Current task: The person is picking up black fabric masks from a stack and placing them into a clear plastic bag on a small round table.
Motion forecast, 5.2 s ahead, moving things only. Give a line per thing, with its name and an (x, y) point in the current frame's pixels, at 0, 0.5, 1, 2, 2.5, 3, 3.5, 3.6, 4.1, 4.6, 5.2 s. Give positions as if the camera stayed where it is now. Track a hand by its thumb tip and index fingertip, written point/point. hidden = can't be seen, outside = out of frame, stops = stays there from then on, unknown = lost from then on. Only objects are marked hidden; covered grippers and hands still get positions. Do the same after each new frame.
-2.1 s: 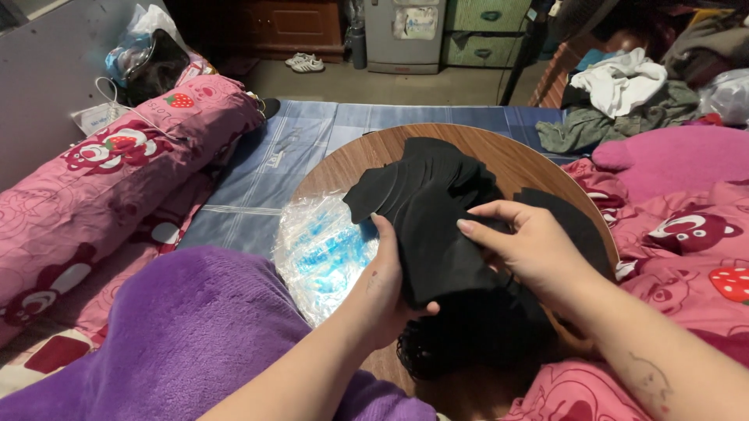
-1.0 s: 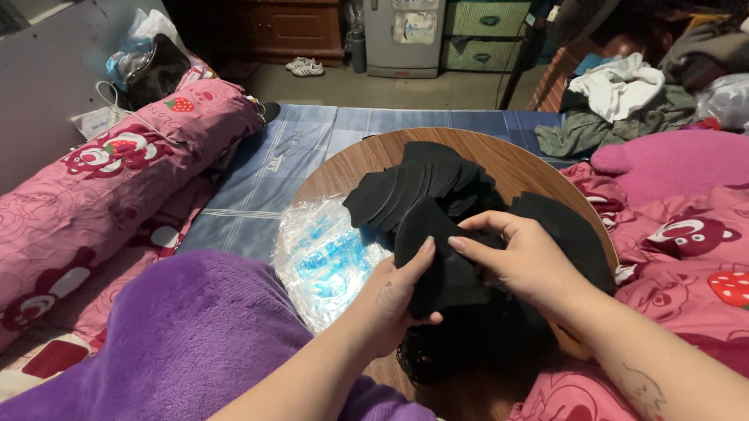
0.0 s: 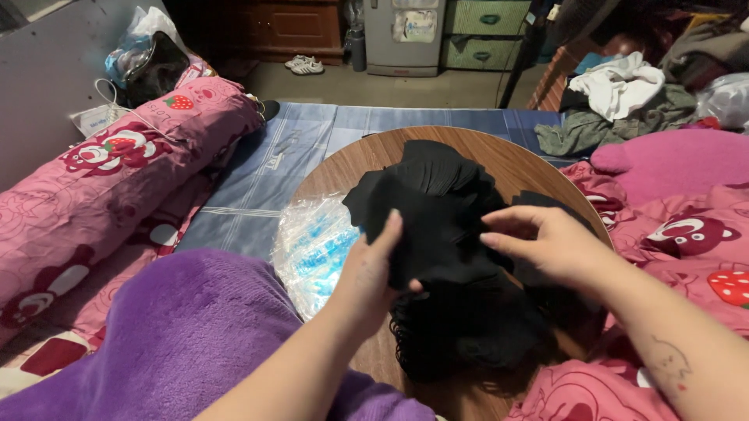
bunch of black fabric masks: (427, 234) (383, 219) (389, 224) (423, 240) (445, 264) (451, 266) (445, 268) (445, 271) (432, 237) (454, 265) (482, 233)
single black fabric mask: hidden (474, 297) (486, 305) (481, 249) (456, 261) (454, 264) hidden hidden hidden hidden hidden
left hand: (407, 205)/(415, 225) (373, 197)/(387, 215) (380, 195)/(388, 216) (426, 234)/(437, 251) (396, 217)/(456, 240) (412, 218)/(462, 254) (444, 245)/(451, 255) (447, 250)/(452, 257) (412, 221)/(420, 235) (447, 254)/(449, 266) (391, 254)/(374, 256)
right hand: (484, 243)/(482, 222) (477, 276)/(497, 270) (478, 279)/(492, 267) (497, 212)/(495, 193) (462, 222)/(467, 219) (458, 224)/(464, 224) (449, 240)/(437, 232) (454, 242)/(441, 228) (489, 254)/(477, 234) (463, 247)/(452, 232) (492, 200)/(492, 220)

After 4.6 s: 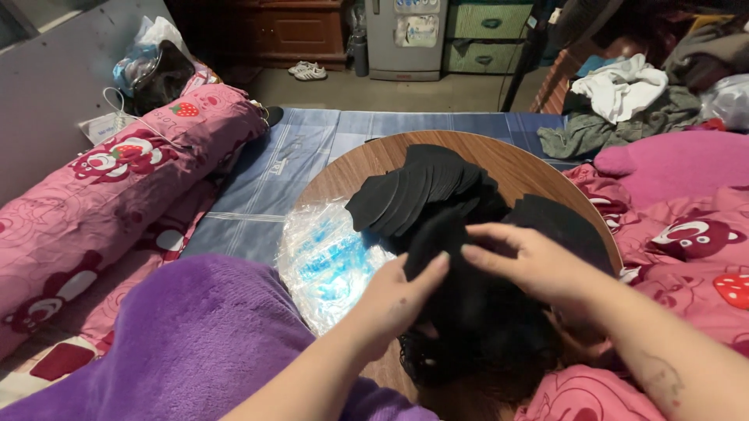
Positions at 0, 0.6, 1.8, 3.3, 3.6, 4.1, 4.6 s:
bunch of black fabric masks: (456, 269) (484, 237) (479, 239) (479, 298) (491, 254) (506, 223) (477, 266)
clear plastic bag: hidden hidden hidden (412, 226) (426, 211) (466, 193) (430, 212)
left hand: (449, 258)/(451, 270) (394, 258)/(377, 260) (372, 321)/(350, 304) (452, 251)/(461, 253) (471, 282)/(473, 266) (461, 254)/(466, 296) (394, 215)/(419, 216)
right hand: (466, 251)/(454, 236) (494, 204)/(494, 224) (486, 208)/(485, 224) (477, 243)/(447, 250) (510, 200)/(469, 214) (531, 180)/(504, 188) (475, 216)/(469, 228)

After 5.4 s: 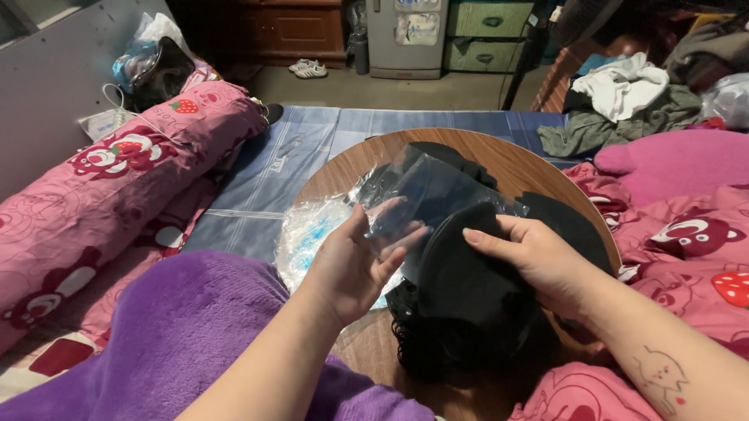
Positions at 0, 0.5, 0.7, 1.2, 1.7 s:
clear plastic bag: (431, 199) (428, 200) (415, 195) (400, 151) (416, 193)
left hand: (357, 204)/(397, 203) (357, 201)/(387, 203) (347, 198)/(371, 201) (364, 178)/(384, 157) (418, 238)/(423, 203)
right hand: (461, 234)/(460, 241) (457, 237)/(459, 246) (459, 236)/(460, 242) (458, 237)/(457, 233) (451, 280)/(439, 254)

